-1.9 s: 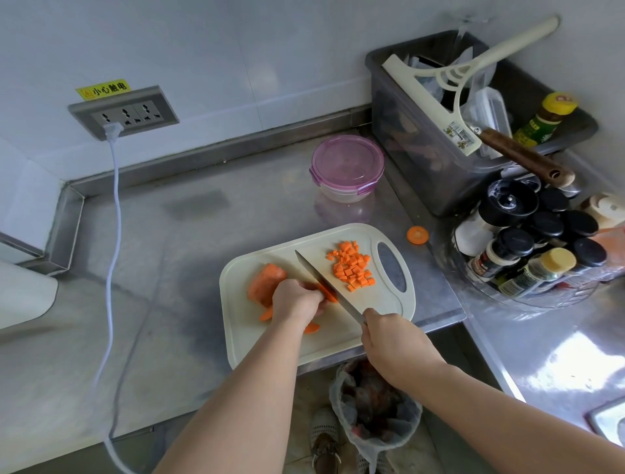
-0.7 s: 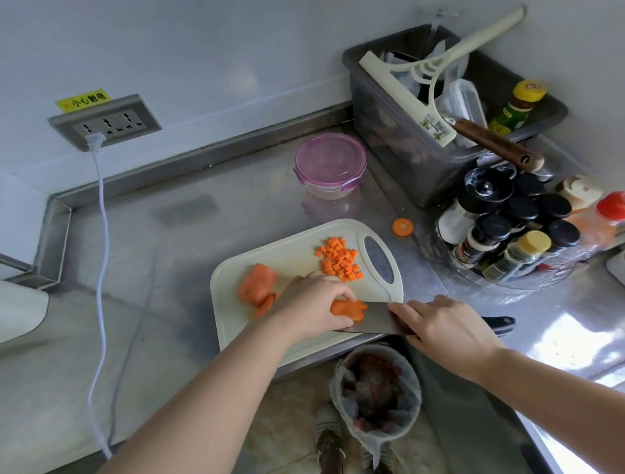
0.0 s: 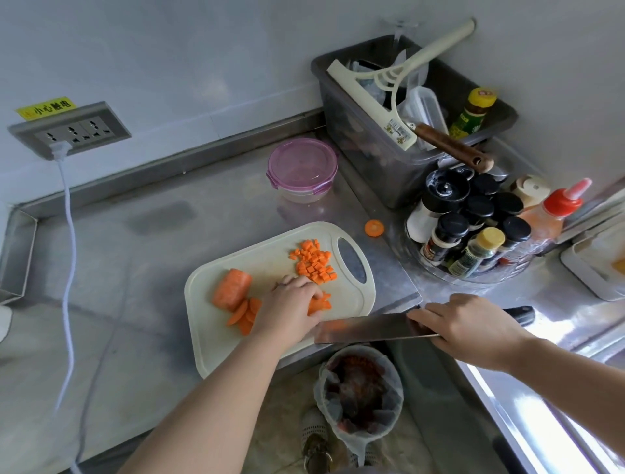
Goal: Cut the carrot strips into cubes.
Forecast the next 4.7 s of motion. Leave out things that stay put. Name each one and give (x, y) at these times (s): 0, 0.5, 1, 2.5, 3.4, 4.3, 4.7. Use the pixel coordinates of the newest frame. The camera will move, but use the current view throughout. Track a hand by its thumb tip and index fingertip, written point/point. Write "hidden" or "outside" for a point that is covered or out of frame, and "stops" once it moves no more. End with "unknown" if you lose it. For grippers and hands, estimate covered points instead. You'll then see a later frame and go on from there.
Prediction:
kitchen knife: (395, 325) (371, 283) (346, 282) (340, 284) (327, 282) (336, 281) (339, 277)
small carrot slice pieces: hidden (284, 288) (284, 288) (284, 288) (284, 288) (293, 297) (293, 300)
left hand: (327, 304)/(324, 291) (327, 303)/(321, 295) (276, 288)/(287, 268) (300, 287)/(300, 284) (281, 268)/(281, 274) (293, 292)/(292, 291) (289, 294)/(295, 290)
right hand: (441, 344)/(421, 322) (397, 300)/(387, 289) (366, 298)/(363, 303) (363, 297)/(370, 309) (348, 291)/(346, 299) (360, 293)/(363, 305) (363, 290)/(366, 300)

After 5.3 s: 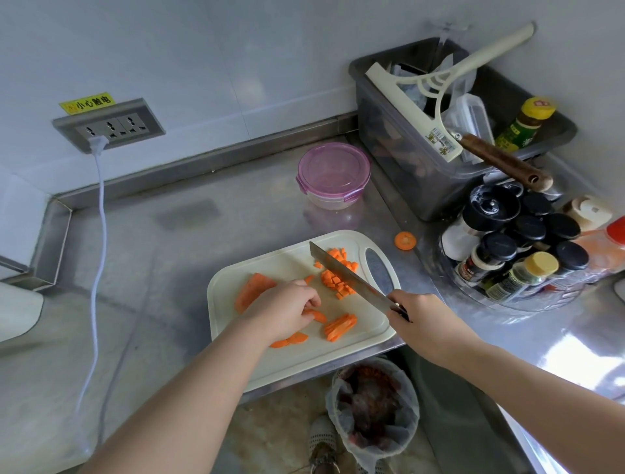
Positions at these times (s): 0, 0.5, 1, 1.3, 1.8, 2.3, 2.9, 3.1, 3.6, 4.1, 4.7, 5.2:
kitchen knife: (368, 291) (367, 290) (364, 292) (368, 290) (364, 290) (363, 295) (357, 295) (350, 299) (353, 297) (352, 292) (347, 300) (346, 300)
small carrot slice pieces: (316, 315) (312, 290) (319, 290) (320, 292) (320, 292) (314, 295) (306, 298) (308, 295) (319, 287) (322, 289) (322, 294) (322, 294)
left hand: (311, 310)/(318, 301) (315, 291)/(300, 281) (306, 275)/(304, 262) (306, 286)/(300, 282) (311, 284)/(300, 283) (314, 289)/(296, 281) (301, 287)/(301, 303) (302, 291)/(307, 300) (309, 289)/(316, 291) (314, 292)/(321, 296) stops
right hand: (391, 306)/(396, 319) (392, 305)/(398, 316) (388, 307)/(398, 320) (394, 307)/(400, 320) (389, 307)/(396, 319) (389, 309)/(395, 323) (381, 305)/(387, 319) (375, 308)/(379, 320) (378, 309)/(380, 320) (376, 305)/(385, 319) (370, 307)/(374, 315) (384, 316)/(376, 314)

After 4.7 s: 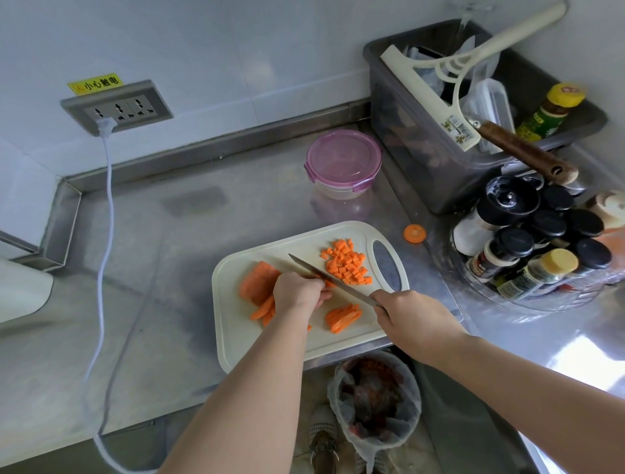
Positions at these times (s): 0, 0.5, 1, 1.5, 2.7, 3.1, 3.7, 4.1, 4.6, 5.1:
kitchen knife: (353, 291) (351, 292) (353, 285) (359, 302) (383, 281) (380, 280) (378, 279) (377, 277) (362, 282) (355, 286)
left hand: (321, 283)/(324, 286) (320, 286)/(322, 289) (300, 284)/(309, 288) (323, 275)/(326, 269) (330, 306)/(336, 303) (328, 307)/(335, 303) (315, 279)/(319, 277) (323, 281)/(326, 271) (320, 284)/(315, 274) (323, 282)/(317, 275)
right hand: (376, 299)/(379, 308) (389, 310)/(381, 307) (380, 296)/(384, 303) (382, 303)/(378, 301) (411, 293)/(403, 296) (406, 293)/(409, 304) (403, 293)/(401, 302) (402, 291)/(399, 300) (387, 295)/(389, 304) (381, 298)/(390, 314)

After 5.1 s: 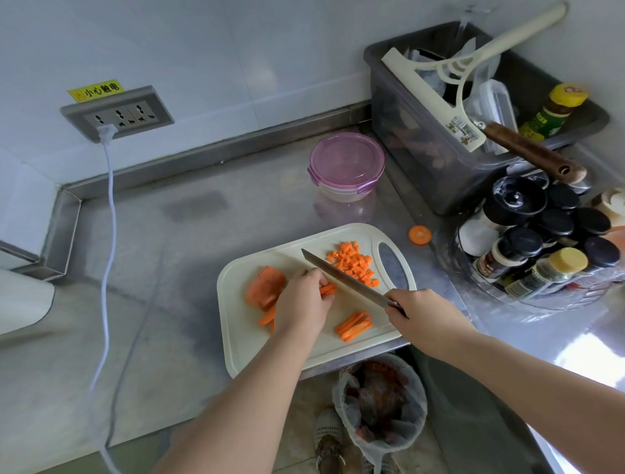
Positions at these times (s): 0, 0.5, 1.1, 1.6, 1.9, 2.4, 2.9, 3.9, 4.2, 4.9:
right hand: (390, 301)/(401, 317) (386, 302)/(394, 319) (384, 299)/(391, 317) (382, 299)/(388, 315) (385, 300)/(394, 316) (386, 307)/(387, 313) (390, 302)/(394, 313) (389, 311)/(395, 321) (394, 312)/(389, 310) (396, 308)/(409, 322)

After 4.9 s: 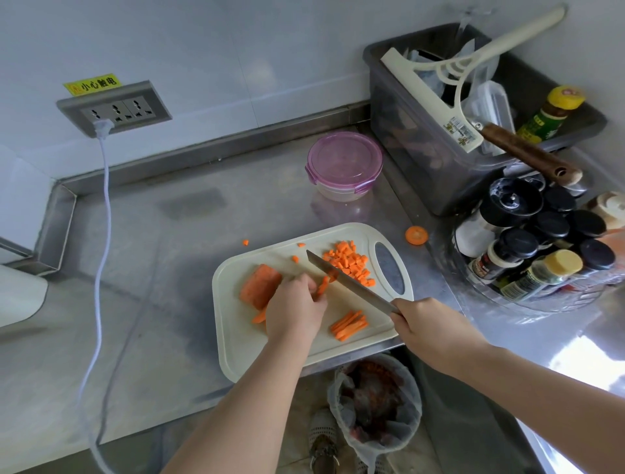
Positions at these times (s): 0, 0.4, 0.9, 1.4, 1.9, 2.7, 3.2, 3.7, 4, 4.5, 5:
kitchen knife: (366, 294) (368, 292) (362, 302) (360, 302) (370, 281) (351, 253) (361, 252) (369, 254) (372, 255) (380, 260) (387, 291)
left hand: (321, 289)/(314, 284) (320, 285)/(319, 283) (320, 286)/(315, 285) (318, 282)/(316, 284) (317, 277)/(320, 273) (245, 246)/(257, 240) (295, 251)/(304, 241) (308, 262)/(324, 255) (326, 292)/(317, 253) (320, 267)/(317, 248) (305, 263)/(335, 273)
right hand: (392, 308)/(404, 322) (397, 307)/(412, 325) (390, 313)/(399, 325) (388, 314)/(391, 318) (398, 297)/(416, 314) (371, 263)/(384, 280) (381, 263)/(397, 281) (388, 263)/(401, 282) (395, 268)/(411, 285) (402, 272)/(414, 291) (426, 328)/(414, 298)

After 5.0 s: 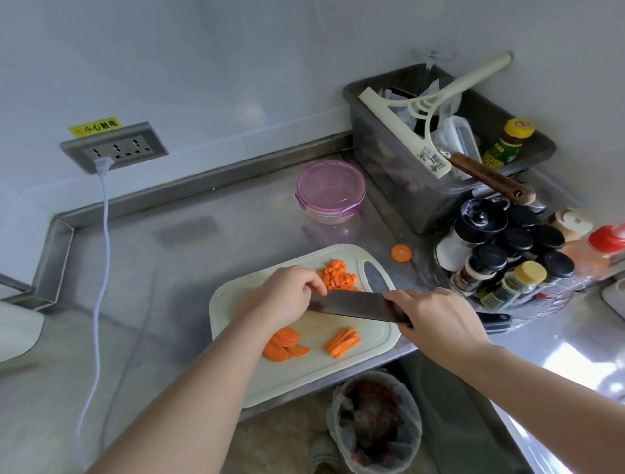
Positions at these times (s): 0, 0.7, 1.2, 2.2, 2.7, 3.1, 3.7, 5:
kitchen knife: (376, 307) (383, 288) (387, 294) (351, 318) stops
bunch of carrot strips: (342, 342) (342, 342) (341, 331) (313, 315) stops
left hand: (298, 284)/(327, 292) (290, 274)/(297, 260) (339, 330)/(333, 316) (316, 320)/(307, 306) (311, 314)/(308, 307) (310, 311)/(309, 314) (306, 307)/(307, 306) (315, 323)/(301, 300)
right hand: (414, 341)/(401, 312) (401, 303)/(396, 289) (405, 314)/(408, 319) (372, 333)/(383, 351) (368, 335)/(377, 352) (366, 335)/(376, 352) (364, 334)/(368, 344) (367, 336)/(369, 348)

